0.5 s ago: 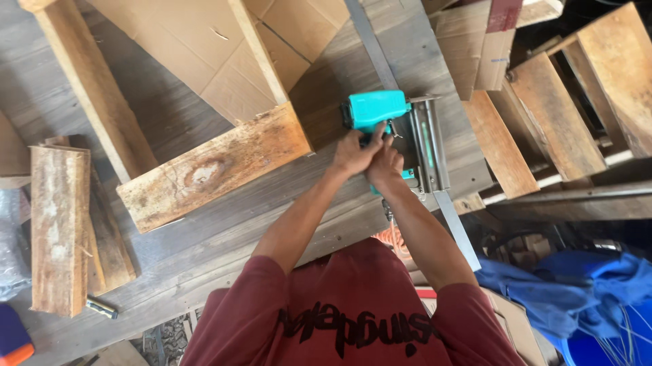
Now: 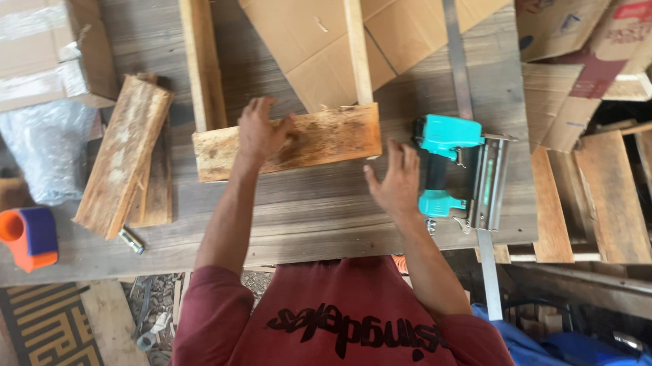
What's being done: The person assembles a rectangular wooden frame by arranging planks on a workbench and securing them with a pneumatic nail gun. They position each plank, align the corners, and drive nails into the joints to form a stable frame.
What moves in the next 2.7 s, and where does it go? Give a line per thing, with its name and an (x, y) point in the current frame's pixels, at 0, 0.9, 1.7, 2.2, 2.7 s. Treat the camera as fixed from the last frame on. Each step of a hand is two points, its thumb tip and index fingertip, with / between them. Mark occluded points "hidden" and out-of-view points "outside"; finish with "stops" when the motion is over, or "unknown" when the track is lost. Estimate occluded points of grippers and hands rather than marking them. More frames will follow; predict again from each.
rectangular wooden frame: (280, 61) (281, 52) (277, 40) (293, 38) outside
left hand: (289, 119)/(278, 100) (206, 98)/(212, 89) (251, 125)/(241, 97) (269, 114)/(259, 98) (295, 85)/(283, 71)
right hand: (369, 167)/(391, 139) (203, 154)/(231, 129) (283, 145)/(288, 130) (323, 134)/(325, 122) (354, 86)/(352, 73)

